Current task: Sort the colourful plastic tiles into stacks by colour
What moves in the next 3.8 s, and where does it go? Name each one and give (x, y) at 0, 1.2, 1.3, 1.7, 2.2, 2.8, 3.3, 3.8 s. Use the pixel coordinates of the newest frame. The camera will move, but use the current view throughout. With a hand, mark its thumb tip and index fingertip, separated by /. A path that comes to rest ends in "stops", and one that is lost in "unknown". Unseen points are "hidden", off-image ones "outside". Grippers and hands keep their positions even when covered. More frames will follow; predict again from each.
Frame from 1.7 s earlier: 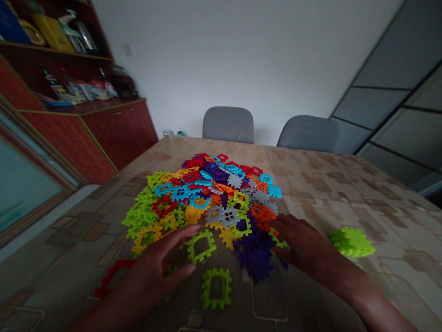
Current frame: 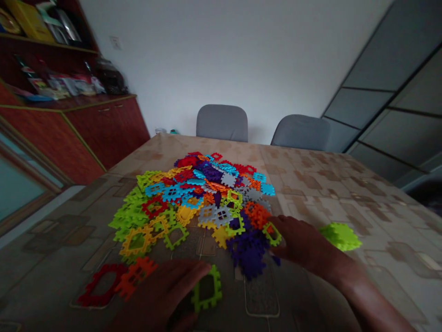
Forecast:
lime green frame tile: (272, 233) (202, 294) (204, 295) (204, 293) (204, 291) hidden hidden hidden
lime green frame tile: (176, 236) (176, 236) (176, 236) (176, 236) (176, 236) (176, 236) (177, 236) (183, 248)
lime green frame tile: (151, 288) (151, 288) (151, 288) (150, 285) (170, 281) (205, 291) stops
orange window tile: (137, 277) (132, 283) (130, 282) (127, 273) (123, 261) (123, 261) hidden hidden
left hand: (183, 304)/(208, 269) (130, 286)/(165, 259) (125, 284)/(162, 255) (131, 293)/(168, 265) (156, 300)/(179, 253) (185, 298)/(199, 256) (170, 245)/(179, 235) (172, 258)/(176, 260)
right hand: (277, 245)/(266, 226) (207, 302)/(201, 264) (203, 328)/(200, 268) (200, 331)/(200, 277) (222, 282)/(213, 253) (228, 283)/(219, 258) outside/(196, 271) (216, 315)/(207, 256)

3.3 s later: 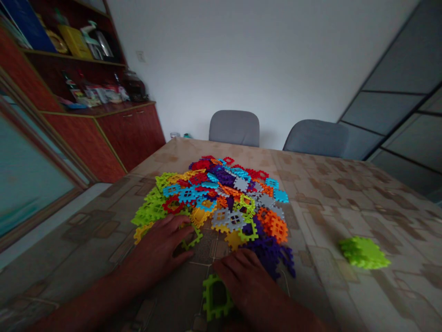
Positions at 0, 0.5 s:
lime green frame tile: (191, 237) (198, 250)
left hand: (185, 245)/(194, 236) (187, 258)/(191, 261)
right hand: outside/(210, 273) (231, 320)/(222, 260)

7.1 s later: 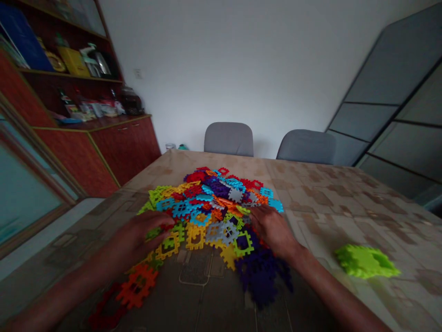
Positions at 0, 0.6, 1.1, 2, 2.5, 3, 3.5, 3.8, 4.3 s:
lime green frame tile: (242, 211) (229, 278) (229, 278) (229, 278) (229, 278) (229, 278) (229, 278) hidden hidden
lime green frame tile: (243, 243) (242, 245) (245, 253) (252, 252) (249, 254) (245, 263) (244, 265) (228, 281) (227, 279)
lime green frame tile: hidden hidden (228, 226) (209, 276) (205, 314) (203, 303) (199, 299) (198, 298) (196, 293)
grey window tile: (229, 232) (229, 232) (224, 235) (213, 241) stops
left hand: (167, 229)/(171, 223) (210, 257)/(224, 243) (232, 231)/(233, 222) (201, 284)/(212, 243) outside/(213, 299) outside/(214, 277) (186, 315)/(218, 271) (188, 320)/(215, 269) (185, 312)/(211, 262)
right hand: (251, 216)/(248, 222) (248, 240)/(242, 230) (255, 251)/(242, 241) (253, 274)/(245, 245) (246, 268)/(248, 246) (250, 281)/(235, 254) (244, 282)/(239, 254) (230, 294)/(226, 253) (230, 307)/(223, 266)

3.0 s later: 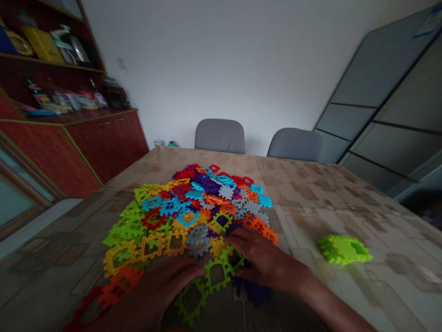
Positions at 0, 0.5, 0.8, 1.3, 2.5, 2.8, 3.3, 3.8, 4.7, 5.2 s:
lime green frame tile: (234, 258) (233, 259) (217, 277) (216, 275) (217, 275) (217, 275) (217, 275) (217, 275) hidden hidden
lime green frame tile: (191, 300) (187, 297) (187, 296) (184, 291) (200, 280) (199, 288) (202, 290) (202, 289) hidden hidden
lime green frame tile: (221, 221) (221, 221) (221, 221) (221, 221) (230, 241) (232, 241) (238, 237) (241, 235) (217, 276) (216, 277)
left hand: outside/(203, 274) (174, 313)/(207, 268) (176, 318)/(204, 266) (173, 311)/(200, 259) (200, 279)/(212, 250) (174, 282)/(221, 267) (184, 277)/(217, 267) (183, 292)/(219, 277) (193, 255)/(206, 236) (194, 257)/(207, 242)
right hand: (238, 275)/(225, 250) (233, 276)/(228, 249) (218, 289)/(215, 249) (219, 301)/(212, 262) (232, 255)/(230, 237) (238, 254)/(228, 230) (244, 250)/(232, 227) (248, 247)/(234, 223) (225, 298)/(211, 248) (218, 304)/(207, 255)

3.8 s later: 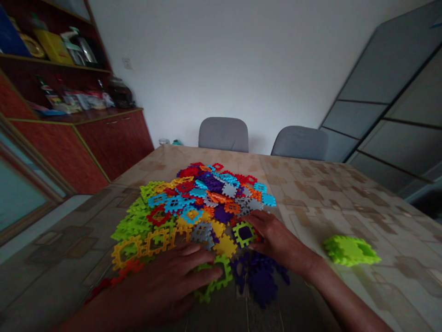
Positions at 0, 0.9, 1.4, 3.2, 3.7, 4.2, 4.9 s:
lime green frame tile: (244, 233) (221, 273) (219, 273) (382, 242) (370, 246) stops
left hand: (187, 287)/(222, 273) (196, 251)/(209, 233) (198, 253)/(211, 239) unknown
right hand: (251, 245)/(238, 221) (228, 294)/(214, 245) (221, 300)/(211, 252) (384, 252)/(370, 234) (381, 262)/(357, 237) (379, 258)/(352, 225) (262, 254)/(260, 228)

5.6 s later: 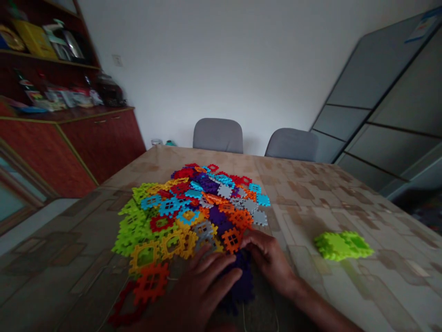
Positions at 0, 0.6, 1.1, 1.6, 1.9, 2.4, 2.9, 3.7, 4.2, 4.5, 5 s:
bunch of purple tiles: (236, 284) (214, 298) (208, 305) (206, 307) (203, 300) (197, 307) (201, 307) (208, 325) (207, 323) (209, 317) (211, 310)
solid purple tile: (237, 233) (237, 233) (230, 269) (229, 270) (233, 268) (238, 260) (237, 258) (239, 279) hidden hidden hidden
left hand: (232, 329)/(238, 275) (197, 300)/(226, 287) (197, 312)/(222, 293) (202, 315)/(216, 286) (191, 302)/(209, 267) (188, 317)/(208, 270) (196, 331)/(213, 281) outside/(222, 294) outside/(211, 293) unknown
right hand: (253, 246)/(243, 252) (263, 253)/(251, 255) (231, 287)/(222, 263) (230, 284)/(227, 268) (234, 292)/(230, 262) (247, 273)/(243, 255) (258, 273)/(247, 251) (237, 304)/(241, 271) (226, 308)/(234, 293) (259, 256)/(256, 242) (236, 260)/(226, 240)

